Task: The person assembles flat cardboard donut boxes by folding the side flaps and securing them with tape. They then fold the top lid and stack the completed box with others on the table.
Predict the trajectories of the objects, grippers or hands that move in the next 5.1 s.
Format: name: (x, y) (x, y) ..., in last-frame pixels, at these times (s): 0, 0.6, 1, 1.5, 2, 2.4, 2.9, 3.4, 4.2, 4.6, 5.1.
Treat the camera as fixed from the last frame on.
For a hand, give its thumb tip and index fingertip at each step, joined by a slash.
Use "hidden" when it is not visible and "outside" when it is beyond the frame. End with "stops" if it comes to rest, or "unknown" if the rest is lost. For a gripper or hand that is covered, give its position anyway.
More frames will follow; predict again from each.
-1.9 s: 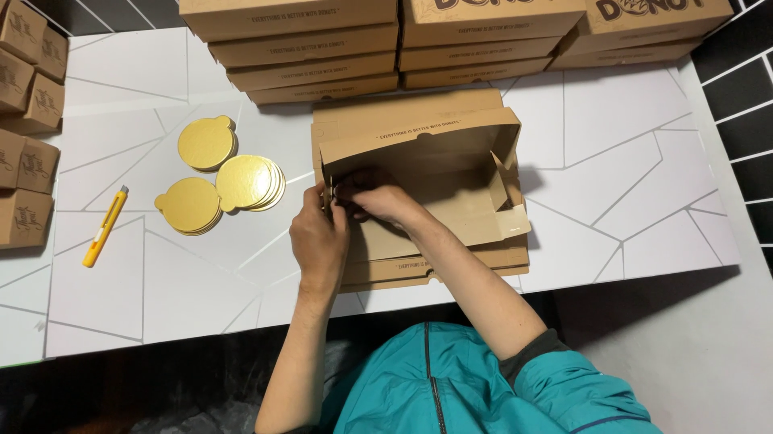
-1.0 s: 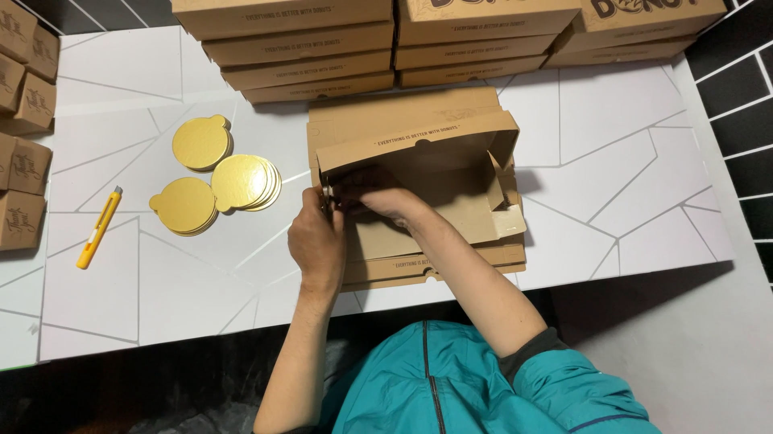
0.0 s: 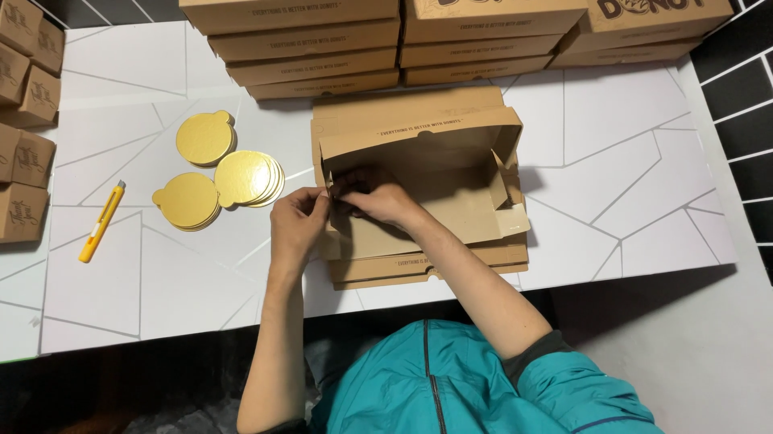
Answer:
brown cardboard donut box: (424, 182) (425, 185) (423, 183) (426, 181) (426, 180) (425, 183) (418, 187) (415, 197) (412, 198) (405, 192) (407, 191)
left hand: (324, 195)/(331, 193) (327, 198)/(333, 191) (339, 207)/(333, 193) (334, 204)/(331, 196) (332, 201)/(329, 194) (335, 207)/(334, 199) (342, 207)/(302, 177) (517, 250)/(487, 221) (502, 216)/(486, 205) (490, 199)/(487, 198) (490, 219)/(490, 201)
right hand: (329, 198)/(329, 190) (334, 206)/(330, 189) (344, 189)/(347, 191) (317, 190)/(338, 191) (327, 194)/(331, 185) (337, 189)/(334, 178) (408, 197)/(404, 190) (491, 193)/(499, 189) (493, 192)/(494, 193) (498, 200)/(504, 186) (501, 206)/(496, 204)

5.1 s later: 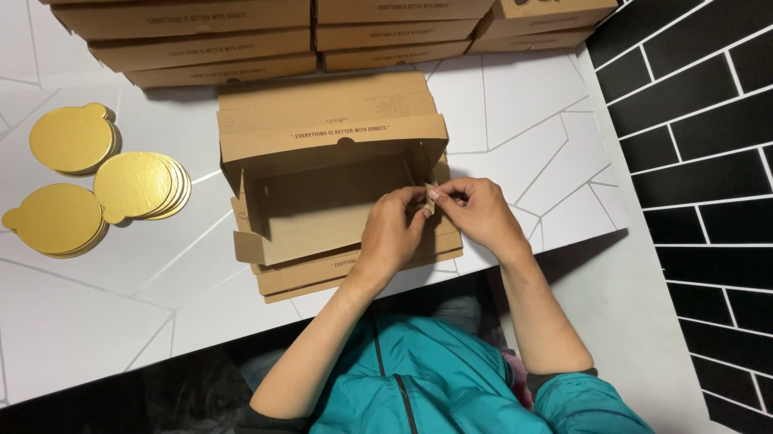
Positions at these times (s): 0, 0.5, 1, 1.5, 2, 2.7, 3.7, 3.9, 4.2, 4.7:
left hand: (424, 210)/(423, 191) (433, 210)/(425, 190) (437, 207)/(426, 207) (431, 208)/(425, 204) (426, 193)/(417, 188) (429, 192)/(419, 183) (432, 192)/(426, 186) (430, 203)/(427, 193) (407, 215)/(407, 203) (252, 218)/(229, 206)
right hand: (434, 197)/(429, 194) (435, 195)/(433, 193) (433, 195)/(430, 200) (440, 189)/(438, 182) (431, 185)/(427, 182) (432, 180)/(428, 186) (436, 186)/(432, 182) (433, 187)/(430, 179) (430, 185)/(429, 183) (307, 246)/(304, 234)

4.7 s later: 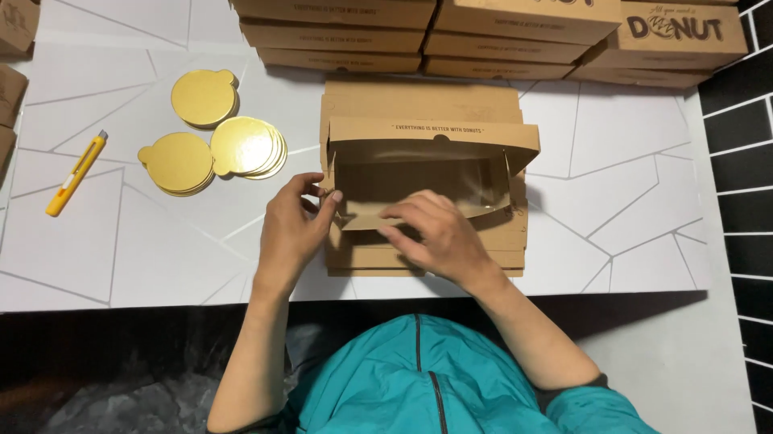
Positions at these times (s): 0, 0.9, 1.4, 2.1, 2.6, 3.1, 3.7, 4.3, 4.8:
brown cardboard donut box: (425, 172) (426, 204) (428, 197) (430, 199) (428, 202) (430, 197) (431, 197) (441, 196) (438, 199)
left hand: (340, 193)/(320, 179) (324, 189)/(329, 191) (327, 187)/(328, 181) (340, 215)/(336, 210) (340, 212)/(338, 207) (344, 211)/(341, 206) (347, 209)/(342, 204) (347, 213)/(347, 201) (337, 198)/(340, 201)
right hand: (383, 230)/(382, 218) (325, 247)/(339, 220) (335, 234)/(342, 221) (342, 210)/(343, 199) (336, 217)/(350, 217) (343, 206)/(357, 201) (340, 203)/(373, 220) (355, 214)/(361, 205) (347, 199)/(353, 193)

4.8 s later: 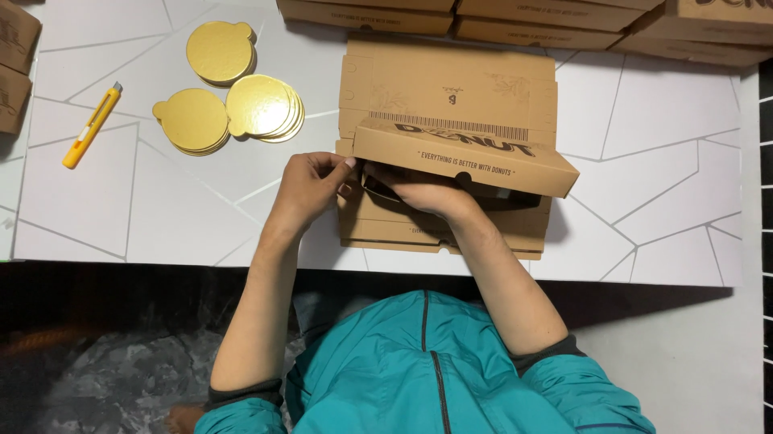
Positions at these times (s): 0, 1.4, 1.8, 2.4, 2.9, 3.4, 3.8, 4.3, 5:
left hand: (354, 163)/(357, 167) (356, 170)/(359, 174) (359, 174)/(359, 172) (360, 174)/(361, 170) (364, 179)/(364, 170) (364, 177)/(364, 164) (366, 173)/(359, 163) (365, 156)/(369, 107) (347, 152)/(373, 108)
right hand: (365, 165)/(370, 160) (360, 173)/(378, 164) (359, 185)/(385, 185) (352, 169)/(385, 180) (362, 172)/(381, 182) (365, 179)/(367, 186) (392, 182)/(392, 173) (552, 198)/(599, 139) (549, 182)/(551, 133)

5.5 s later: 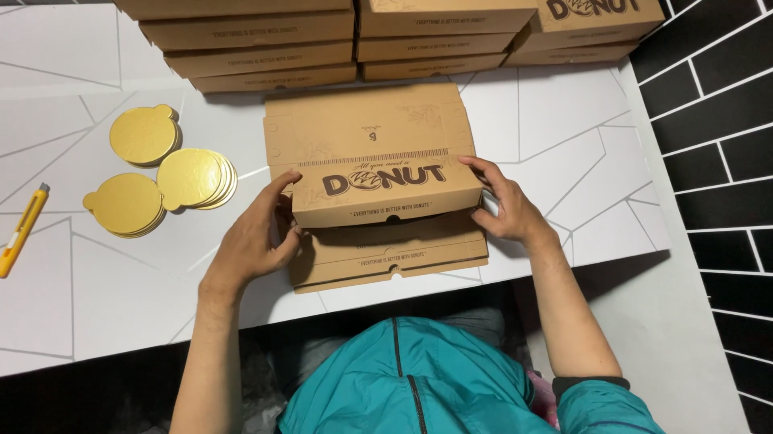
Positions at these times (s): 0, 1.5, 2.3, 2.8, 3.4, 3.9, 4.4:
brown cardboard donut box: (385, 190) (380, 186) (382, 182) (385, 180) (417, 144) outside outside
left hand: (298, 234)/(297, 172) (327, 230)/(325, 191) (360, 226)/(355, 187) (345, 224)/(339, 187) (321, 220)/(286, 180) (319, 226)/(307, 201) (338, 246)/(325, 205)
right hand: (477, 213)/(462, 157) (450, 223)/(451, 182) (386, 225)/(373, 186) (438, 208)/(433, 174) (481, 182)/(485, 140) (534, 13)/outside outside

